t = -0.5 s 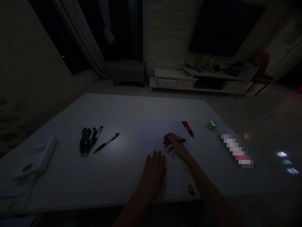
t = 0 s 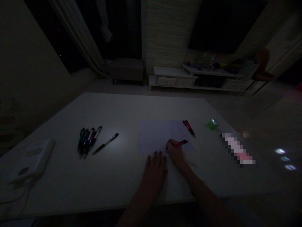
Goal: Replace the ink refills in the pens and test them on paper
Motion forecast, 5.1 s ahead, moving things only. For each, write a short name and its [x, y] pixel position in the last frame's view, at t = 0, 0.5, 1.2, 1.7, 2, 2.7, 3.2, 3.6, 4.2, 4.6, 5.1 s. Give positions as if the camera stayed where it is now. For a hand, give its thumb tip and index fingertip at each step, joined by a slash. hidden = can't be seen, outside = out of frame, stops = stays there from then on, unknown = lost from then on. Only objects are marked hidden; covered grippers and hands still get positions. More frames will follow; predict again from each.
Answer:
red pen with black grip: [177, 144] [180, 144] [205, 128] [192, 126] [193, 129] stops
white and black pen: [106, 143] [106, 143] [106, 143] [106, 143] [106, 143] [106, 143] [133, 136] [159, 146] [166, 157] [163, 160] [163, 161]
black pen grip section: [99, 149] [99, 149] [99, 149] [99, 149] [99, 149] [99, 149] [140, 144] [170, 149] [172, 156] [172, 160] [172, 161]
left hand: [164, 169]/[166, 158] [165, 170]/[166, 158] [161, 168]/[165, 157] [162, 170]/[165, 158] [158, 171]/[162, 159] [94, 141]/[91, 144] [135, 140]/[132, 141] [164, 151]/[160, 142] [168, 160]/[166, 163] [164, 163]/[163, 165] [164, 164]/[164, 165]
right hand: [169, 145]/[169, 148] [171, 143]/[169, 145] [198, 129]/[202, 122] [195, 130]/[194, 127] [196, 132]/[194, 128] [201, 135]/[199, 132] [182, 142]/[178, 142] [171, 147]/[168, 151] [175, 152]/[179, 164] [173, 161]/[172, 164] [173, 160]/[172, 164]

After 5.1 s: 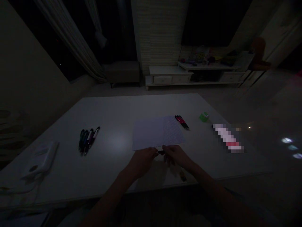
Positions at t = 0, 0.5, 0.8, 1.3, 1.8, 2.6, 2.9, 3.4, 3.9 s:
white and black pen: [155, 153] [154, 154] [153, 155] [146, 152] [142, 155] [145, 158] [147, 160] [153, 159] [148, 155]
black pen grip section: [161, 152] [160, 153] [159, 154] [166, 149] [163, 149] [161, 141] stops
thin ink refill: hidden hidden hidden [156, 150] [152, 154] [155, 157] [157, 159] [164, 152] [163, 152]
left hand: [155, 155]/[156, 157] [153, 156]/[154, 157] [152, 156]/[155, 156] [149, 154]/[149, 156] [145, 157]/[146, 159] [147, 160]/[148, 163] [150, 162]/[151, 164] [157, 163]/[161, 161] [151, 158]/[156, 152]
right hand: [162, 150]/[162, 155] [160, 150]/[161, 154] [159, 151]/[161, 154] [166, 151]/[165, 149] [163, 148]/[162, 148] [164, 151]/[163, 152] [164, 158]/[163, 160] [171, 150]/[170, 148] [184, 142]/[183, 142]

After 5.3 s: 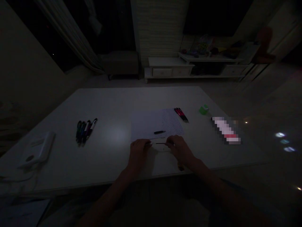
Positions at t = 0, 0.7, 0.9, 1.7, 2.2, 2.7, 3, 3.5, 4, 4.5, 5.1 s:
white and black pen: [145, 146] [147, 145] [148, 146] [152, 150] [150, 150] [151, 150] [152, 152] [138, 152] [130, 151] [133, 150] [138, 152]
thin ink refill: [161, 144] [170, 141] [175, 141] [172, 142] [171, 142] [162, 147] [158, 151] [146, 146] [136, 143] [139, 142] [146, 144]
left hand: [150, 144]/[150, 143] [148, 145]/[152, 141] [150, 147]/[154, 143] [156, 150]/[159, 147] [152, 150]/[155, 146] [154, 150]/[156, 147] [155, 154]/[158, 150] [141, 152]/[144, 151] [137, 148]/[139, 152] [140, 147]/[142, 150] [144, 149]/[147, 152]
right hand: [167, 144]/[168, 144] [170, 145]/[169, 143] [163, 150]/[163, 150] [161, 148]/[160, 145] [174, 142]/[174, 143] [169, 146]/[168, 147] [160, 151]/[160, 151] [165, 134]/[164, 130] [163, 133]/[163, 132] [165, 134]/[160, 125] [165, 133]/[166, 132]

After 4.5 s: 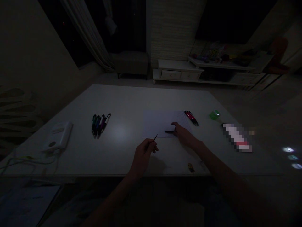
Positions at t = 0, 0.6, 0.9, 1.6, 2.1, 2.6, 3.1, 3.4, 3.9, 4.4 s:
white and black pen: [149, 146] [153, 148] [156, 148] [157, 149] [156, 149] [153, 148] [149, 148] [152, 147] [154, 147] [158, 149]
black pen grip section: [170, 132] [171, 136] [170, 136] [170, 137] [168, 138] [171, 136] [169, 136] [168, 140] [167, 141] [166, 147]
thin ink refill: [154, 139] [160, 141] [164, 142] [164, 142] [163, 143] [161, 141] [158, 141] [160, 142] [160, 144] hidden
left hand: [155, 143]/[157, 147] [159, 145]/[161, 149] [163, 147]/[163, 150] [163, 147]/[164, 150] [162, 147]/[164, 150] [160, 146]/[161, 149] [154, 146]/[156, 148] [155, 147]/[157, 148] [157, 147]/[159, 148] [161, 151]/[161, 148]
right hand: [175, 134]/[171, 125] [179, 132]/[179, 132] [170, 137]/[172, 136] [168, 139]/[170, 138] [167, 141]/[168, 140] [172, 137]/[170, 134] [171, 137]/[170, 136] [171, 141]/[169, 140] [170, 142]/[169, 141] [166, 149]/[164, 148]

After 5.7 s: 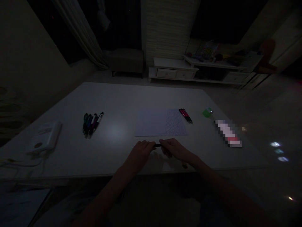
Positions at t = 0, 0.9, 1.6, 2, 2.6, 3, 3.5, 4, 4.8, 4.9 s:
white and black pen: [153, 146] [153, 145] [153, 145] [154, 145] [171, 125] [185, 126] [182, 124] [179, 126] [169, 128] [170, 128]
black pen grip section: [159, 145] [158, 144] [158, 145] [158, 144] [162, 129] [179, 133] [177, 133] [173, 134] [161, 131] [162, 132]
left hand: [154, 149]/[156, 146] [155, 149]/[155, 146] [156, 149]/[155, 147] [156, 147]/[156, 145] [163, 138]/[165, 141] [152, 147]/[154, 138] stops
right hand: [161, 141]/[163, 152] [160, 141]/[164, 151] [159, 143]/[164, 151] [160, 138]/[165, 149] [176, 120]/[173, 121] [193, 112]/[194, 122] [190, 108]/[186, 116] [185, 108]/[177, 113] [161, 127]/[160, 129] [162, 129]/[160, 131]

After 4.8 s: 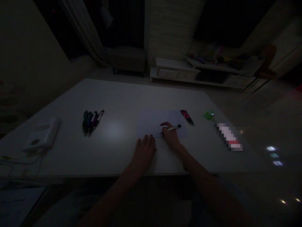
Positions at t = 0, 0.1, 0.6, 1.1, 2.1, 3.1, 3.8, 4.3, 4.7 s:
white and black pen: [172, 129] [173, 129] [171, 130] [192, 119] [191, 118] [194, 116] stops
black pen grip section: [164, 132] [164, 132] [163, 133] [176, 129] [194, 122] hidden [198, 121] stops
white and black pen: [99, 119] [99, 119] [99, 119] [99, 119] [99, 119] hidden [157, 135] [158, 134] [156, 135]
left hand: [154, 148]/[156, 139] [154, 149]/[156, 139] [154, 149]/[156, 139] [153, 148]/[155, 139] [147, 143]/[148, 135] unknown
right hand: [163, 128]/[161, 130] [164, 129]/[162, 131] [163, 130]/[163, 134] [188, 122]/[190, 112] [194, 121]/[193, 118] [194, 116]/[192, 114] [161, 136]/[160, 138] [167, 127]/[171, 139] [164, 134]/[163, 139]

